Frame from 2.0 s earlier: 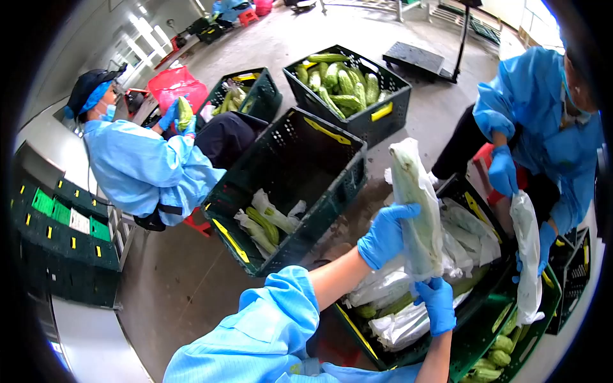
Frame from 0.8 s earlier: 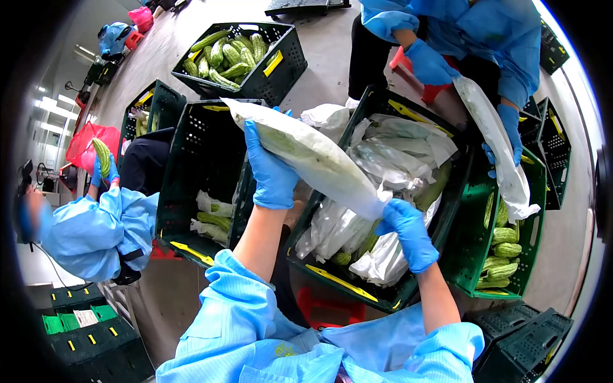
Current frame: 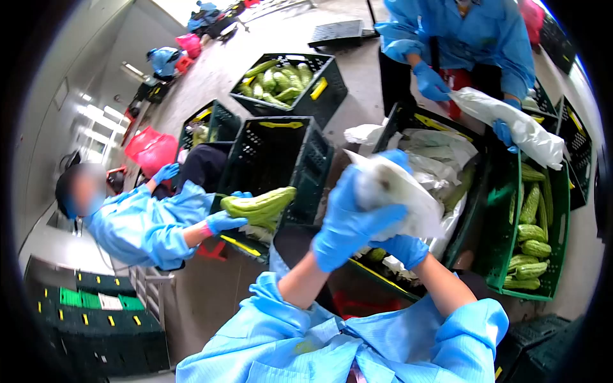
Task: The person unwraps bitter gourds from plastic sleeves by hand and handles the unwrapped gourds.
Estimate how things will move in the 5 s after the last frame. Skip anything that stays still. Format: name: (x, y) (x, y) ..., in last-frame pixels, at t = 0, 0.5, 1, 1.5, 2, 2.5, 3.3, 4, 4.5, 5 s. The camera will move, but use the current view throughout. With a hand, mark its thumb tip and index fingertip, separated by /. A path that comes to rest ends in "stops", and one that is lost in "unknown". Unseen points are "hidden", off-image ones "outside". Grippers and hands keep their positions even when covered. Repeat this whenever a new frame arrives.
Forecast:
white plastic sleeve: (397, 196) (433, 318) (341, 298) (336, 291) (352, 294) (372, 299) (336, 256) (299, 245) (313, 233) (306, 236)
green bitter gourd: (388, 189) (429, 317) (341, 304) (337, 295) (352, 299) (371, 304) (336, 256) (299, 245) (313, 234) (304, 235)
green bitter gourd: (260, 204) (260, 204) (260, 204) (326, 247) (363, 248) (547, 313) hidden hidden hidden hidden
left hand: (403, 214)/(383, 156) (428, 333)/(449, 296) (336, 309)/(352, 288) (327, 299)/(345, 284) (340, 299)/(357, 285) (364, 294)/(380, 280) (295, 231)/(320, 212) (252, 232)/(273, 206) (262, 226)/(283, 200) (258, 231)/(278, 203)
right hand: (371, 221)/(368, 196) (370, 306)/(362, 291) (352, 253)/(359, 216) (342, 249)/(352, 222) (335, 245)/(336, 252) (503, 254)/(487, 258) (432, 268)/(425, 267) (349, 274)/(348, 270) (384, 260)/(376, 260) (362, 266)/(353, 270)

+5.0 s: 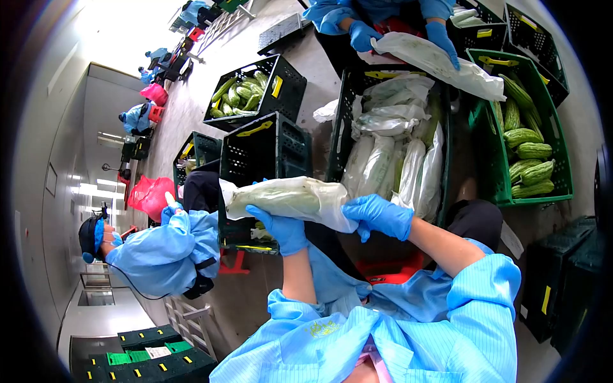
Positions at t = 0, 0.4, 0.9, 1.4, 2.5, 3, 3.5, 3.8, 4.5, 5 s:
white plastic sleeve: (287, 200) (291, 200) (293, 201) (290, 200) (284, 172) (298, 169) (294, 170) (296, 173) (215, 241) (212, 124)
green bitter gourd: (285, 200) (288, 199) (287, 199) (287, 198) (259, 189) (280, 193) (298, 182) (306, 183) (323, 241) (364, 203)
left hand: (247, 211)/(259, 184) (252, 208)/(261, 182) (249, 208)/(260, 181) (249, 208)/(259, 182) (196, 178)/(209, 145) (144, 189)/(176, 130) (147, 167)/(183, 119) (195, 188)/(196, 131) (73, 230)/(85, 191) (153, 131)/(151, 129)
right hand: (343, 209)/(340, 218) (342, 212)/(340, 197) (352, 206)/(341, 191) (343, 211)/(339, 192) (254, 212)/(245, 198) (324, 224)/(318, 199) (364, 195)/(343, 195) (378, 182)/(355, 187) (361, 215)/(345, 238) (387, 208)/(368, 223)

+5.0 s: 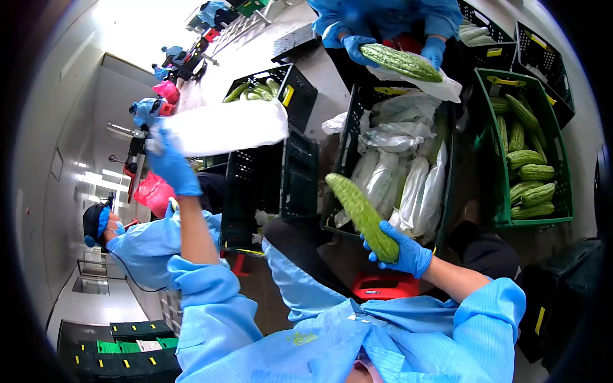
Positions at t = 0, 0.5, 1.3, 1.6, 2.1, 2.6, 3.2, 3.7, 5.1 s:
white plastic sleeve: (222, 128) (314, 196) (298, 199) stops
green bitter gourd: (363, 216) (373, 190) (358, 258) (360, 257) (369, 252) (372, 259) (371, 257) (381, 259) (382, 253)
left hand: (165, 131)/(164, 128) (311, 208)/(303, 193) (336, 226)/(362, 219) (337, 226)/(364, 219) (340, 226)/(361, 218) (349, 224)/(372, 222) (349, 225)/(365, 220) (366, 256)/(381, 229) (370, 250)/(377, 221)
right hand: (385, 223)/(366, 236) (395, 209)/(379, 218) (371, 277)/(363, 285) (372, 281)/(371, 282) (372, 286)/(390, 269) (394, 287)/(373, 297) (380, 284)/(391, 276) (393, 282)/(391, 285) (398, 276)/(393, 273)

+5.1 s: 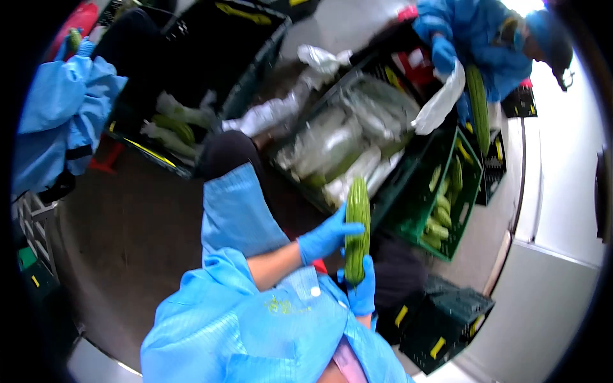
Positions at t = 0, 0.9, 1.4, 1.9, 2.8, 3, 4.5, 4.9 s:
white plastic sleeve: (352, 174) (352, 174) (352, 174) (365, 174) (355, 210) (340, 204) (359, 219) (347, 207)
green bitter gourd: hidden hidden (366, 170) (364, 174) (354, 202) (340, 198) (351, 219) (340, 213)
left hand: (363, 228)/(360, 196) outside/(320, 2) (353, 206)/(358, 185) (359, 192)/(355, 192) (353, 206)/(346, 185) (354, 206)/(348, 182) (349, 242)/(351, 207) (348, 219)/(354, 196)
right hand: (368, 258)/(352, 249) (345, 258)/(344, 248) (349, 257)/(341, 250) (359, 254)/(349, 246) (343, 235)/(363, 215) (333, 241)/(352, 217) (412, 223)/(410, 218) (417, 208)/(418, 199)

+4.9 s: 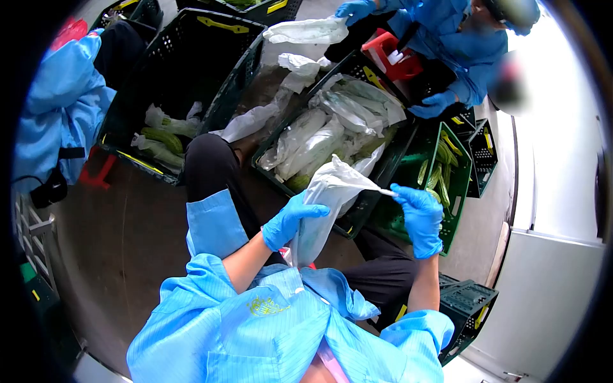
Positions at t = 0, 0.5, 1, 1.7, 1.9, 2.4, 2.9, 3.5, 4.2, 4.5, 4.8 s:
white plastic sleeve: (326, 201) (328, 206) (333, 204) (345, 218) (349, 221) (351, 232) (362, 245) (346, 241) (315, 153) (302, 155) (291, 165)
green bitter gourd: (320, 209) (323, 211) (326, 212) (339, 221) (343, 224) (347, 233) (398, 239) (394, 245) (402, 252) (392, 259) (389, 263)
left hand: (325, 213)/(332, 191) (334, 216)/(338, 197) (336, 220)/(337, 197) (344, 239)/(343, 207) (344, 244)/(348, 210) (345, 252)/(355, 222) (343, 267)/(353, 246) (333, 251)/(337, 237) (310, 186)/(302, 158) (313, 180)/(307, 152) (351, 250)/(347, 248)
right hand: (397, 198)/(396, 187) (361, 186)/(367, 176) (356, 207)/(355, 200) (363, 224)/(363, 218) (358, 227)/(361, 208) (368, 222)/(366, 217) (443, 229)/(438, 224) (445, 250)/(437, 237) (438, 281)/(434, 270) (432, 282)/(435, 266) (435, 286)/(436, 274)

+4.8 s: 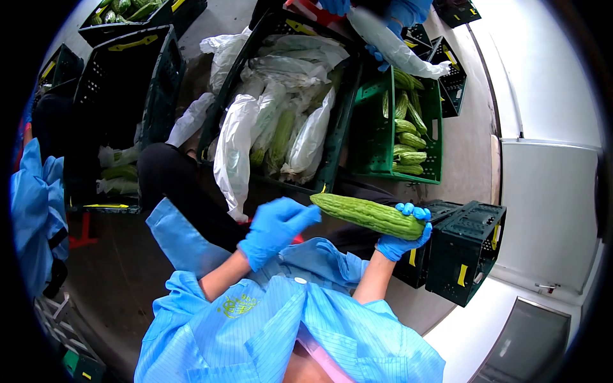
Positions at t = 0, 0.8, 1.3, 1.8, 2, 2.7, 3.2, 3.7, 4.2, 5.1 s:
green bitter gourd: (370, 214) (295, 201) (294, 196) (300, 190) (301, 188) (298, 188) (296, 184) (375, 163) (418, 138) hidden
left hand: (315, 216)/(312, 214) (290, 169)/(316, 178) (279, 163)/(310, 161) (279, 158)/(309, 159) (285, 160)/(308, 165) (295, 165)/(301, 164) (294, 166)/(298, 164) (298, 169)/(301, 167) (309, 187)/(307, 191) (314, 226)/(308, 222)
right hand: (430, 227)/(427, 213) (310, 288)/(289, 281) (320, 219)/(294, 228) (328, 217)/(295, 222) (328, 216)/(298, 221) (304, 217)/(298, 216) (299, 215)/(298, 215) (392, 182)/(364, 181) (425, 141)/(419, 137) (250, 162)/(256, 150)

